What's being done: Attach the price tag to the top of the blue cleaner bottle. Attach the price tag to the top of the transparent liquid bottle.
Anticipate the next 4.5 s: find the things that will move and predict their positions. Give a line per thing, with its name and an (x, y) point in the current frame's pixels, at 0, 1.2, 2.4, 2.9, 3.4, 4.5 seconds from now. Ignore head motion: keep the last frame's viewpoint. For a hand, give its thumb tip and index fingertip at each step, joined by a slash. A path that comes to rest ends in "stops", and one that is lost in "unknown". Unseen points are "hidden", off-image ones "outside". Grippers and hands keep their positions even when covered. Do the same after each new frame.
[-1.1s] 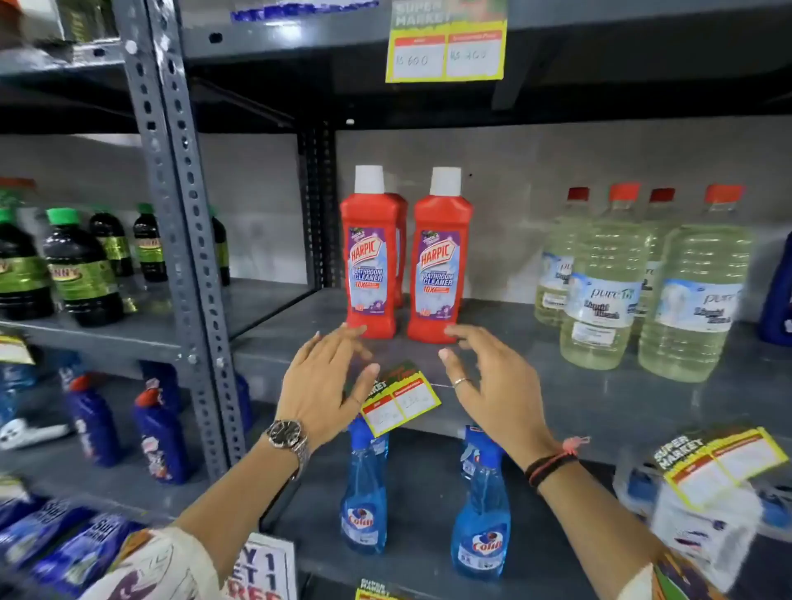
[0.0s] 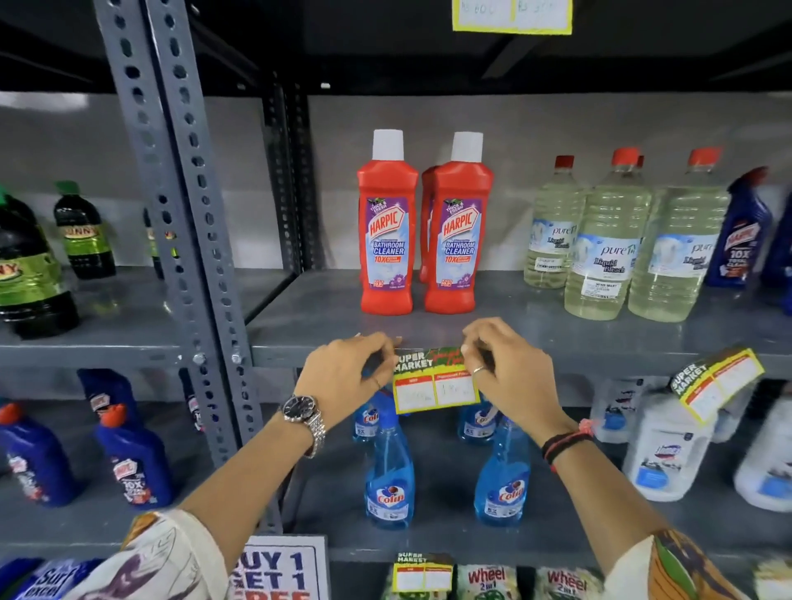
yellow supermarket price tag: (433, 381) (427, 377) (475, 378) stops
left hand: (393, 360)/(386, 359) (413, 351)/(390, 343) (699, 388)/(664, 388) (684, 354)/(675, 362) (678, 359)/(667, 361) (664, 361)/(667, 352)
right hand: (469, 347)/(467, 352) (438, 347)/(465, 340) (748, 349)/(743, 351) (749, 353)/(752, 359) (745, 369)/(759, 377) (746, 358)/(768, 347)

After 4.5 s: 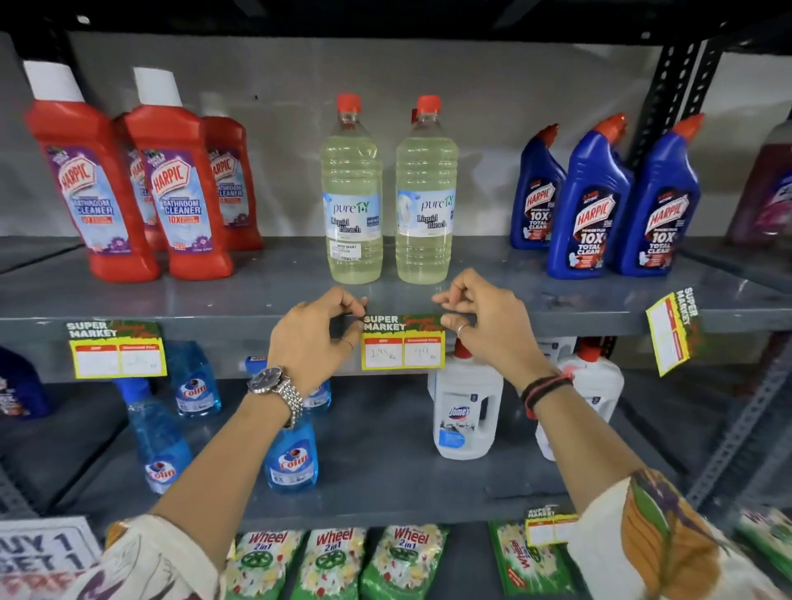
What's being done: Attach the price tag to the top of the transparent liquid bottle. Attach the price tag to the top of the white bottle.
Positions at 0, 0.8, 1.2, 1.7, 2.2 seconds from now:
yellow supermarket price tag: (403, 343) (422, 344) stops
yellow supermarket price tag: (673, 330) (727, 331) (732, 337) (722, 363) (720, 341)
left hand: (360, 323)/(355, 314) (685, 299)/(669, 277) (689, 294)/(672, 297) (654, 346)/(649, 344) (654, 327)/(652, 326)
right hand: (450, 319)/(456, 307) (716, 343)/(727, 344) (719, 341)/(720, 342) (719, 341)/(721, 340) (717, 315)/(715, 318)

